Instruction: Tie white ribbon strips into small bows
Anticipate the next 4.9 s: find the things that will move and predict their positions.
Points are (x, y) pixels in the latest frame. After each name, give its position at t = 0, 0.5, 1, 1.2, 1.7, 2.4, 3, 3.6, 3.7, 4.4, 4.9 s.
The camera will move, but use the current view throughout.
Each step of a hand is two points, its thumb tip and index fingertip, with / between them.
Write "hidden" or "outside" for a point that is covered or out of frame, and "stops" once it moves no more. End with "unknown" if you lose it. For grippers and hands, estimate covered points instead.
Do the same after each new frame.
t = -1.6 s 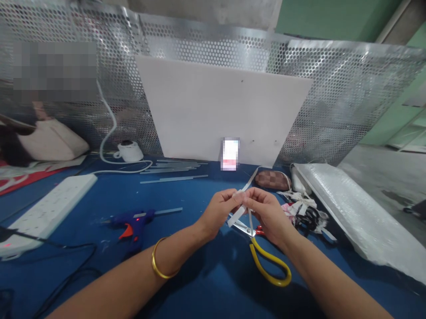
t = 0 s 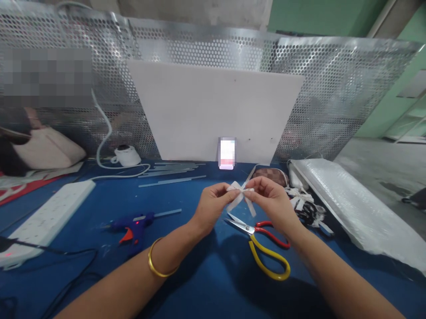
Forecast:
left hand: (241, 191)/(237, 200) (241, 192)/(240, 193) (246, 199)/(245, 203) (244, 198)/(243, 204) (241, 191)/(245, 200) (238, 190)/(240, 195) (241, 193)/(240, 195) (241, 198)/(238, 202) (241, 200)/(239, 202) (235, 185)/(238, 191) (244, 196)/(240, 208)
right hand: (245, 193)/(247, 189) (253, 185)/(250, 184) (252, 193)/(249, 198) (252, 190)/(249, 196) (248, 191)/(249, 198) (241, 194)/(246, 201) (237, 199)/(242, 209) (240, 209)/(239, 214) (241, 210)/(240, 216) (243, 192)/(245, 203) (238, 202)/(242, 211)

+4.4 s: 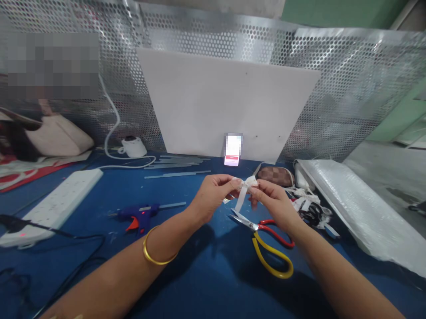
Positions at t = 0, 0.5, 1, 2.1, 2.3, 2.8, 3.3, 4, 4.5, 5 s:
white ribbon bow: (246, 185) (243, 192) (245, 195) (244, 186) (246, 189) (246, 190) (247, 187) (253, 192) stops
left hand: (243, 180)/(245, 187) (253, 192)/(247, 204) (250, 192)/(249, 197) (247, 182)/(243, 196) (247, 183)/(246, 199) (247, 189)/(243, 197) (250, 189)/(249, 194) (249, 185)/(251, 191) (247, 186)/(248, 189) (250, 188)/(250, 191)
right hand: (251, 189)/(252, 200) (245, 198)/(249, 207) (248, 199)/(256, 212) (251, 189)/(247, 192) (253, 188)/(251, 191) (251, 191)/(250, 196) (261, 184)/(252, 181) (256, 192)/(256, 196) stops

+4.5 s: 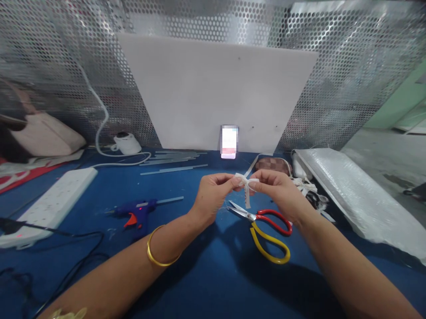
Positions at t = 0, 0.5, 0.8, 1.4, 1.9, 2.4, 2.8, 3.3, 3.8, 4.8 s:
white ribbon bow: (246, 182) (246, 182) (245, 182) (244, 190) (248, 191) (243, 183) (243, 184) (243, 186) (243, 181) (245, 189)
left hand: (242, 178)/(244, 181) (245, 180)/(246, 183) (244, 179)/(244, 183) (250, 192)/(247, 194) (252, 192)/(251, 205) (247, 185)/(249, 195) (244, 180)/(243, 183) (242, 179)/(240, 183) (239, 173)/(240, 180) (248, 186)/(242, 191)

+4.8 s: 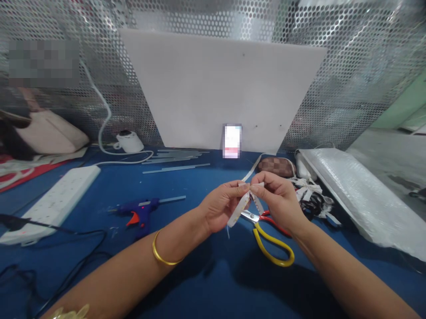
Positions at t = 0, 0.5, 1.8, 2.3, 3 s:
white ribbon bow: (249, 190) (243, 185) (243, 181) (241, 184) (244, 185)
left hand: (253, 187)/(246, 192) (245, 181)/(243, 186) (243, 178)/(241, 184) (243, 178)/(242, 186) (247, 181)/(243, 190)
right hand: (251, 187)/(253, 192) (247, 182)/(246, 187) (240, 188)/(239, 194) (240, 187)/(245, 206) (251, 177)/(249, 185)

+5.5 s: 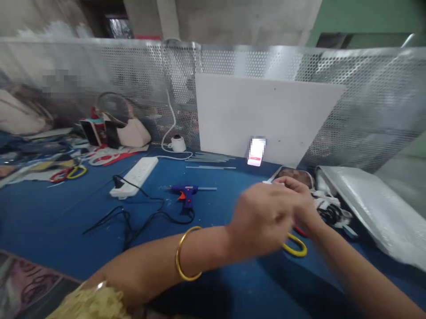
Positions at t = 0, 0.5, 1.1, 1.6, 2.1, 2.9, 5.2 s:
white ribbon bow: (269, 182) (267, 216) (265, 220) (264, 232) (267, 229) (266, 233) hidden
left hand: (278, 203)/(291, 195) (266, 220)/(265, 220) (265, 218)/(265, 220) (266, 229)/(266, 234) (269, 229)/(268, 232) (268, 230)/(267, 233) (288, 221)/(291, 210)
right hand: (277, 184)/(275, 187) (273, 215)/(270, 215) (272, 219)/(268, 222) (268, 225)/(264, 227) (269, 220)/(268, 224) (267, 222)/(268, 228) (278, 218)/(275, 223)

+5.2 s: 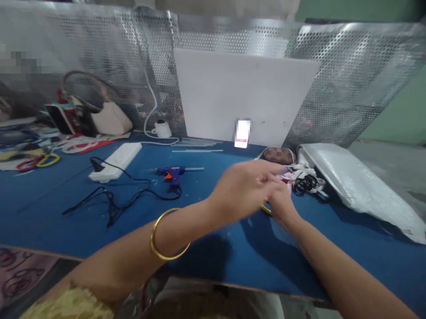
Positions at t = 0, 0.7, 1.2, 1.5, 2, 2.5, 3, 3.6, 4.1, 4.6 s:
left hand: (261, 175)/(265, 168) (251, 188)/(248, 199) (253, 187)/(252, 194) (251, 187)/(250, 196) (248, 194)/(248, 201) (249, 186)/(251, 189) (249, 183)/(248, 190) (248, 186)/(246, 191) (246, 183)/(245, 189) (248, 186)/(246, 187)
right hand: (256, 181)/(254, 187) (251, 185)/(253, 190) (254, 181)/(253, 187) (252, 184)/(251, 187) (250, 188)/(253, 194) (251, 186)/(252, 187) (250, 186)/(252, 190) (249, 190)/(252, 194) (248, 190)/(249, 193) (245, 191)/(246, 193)

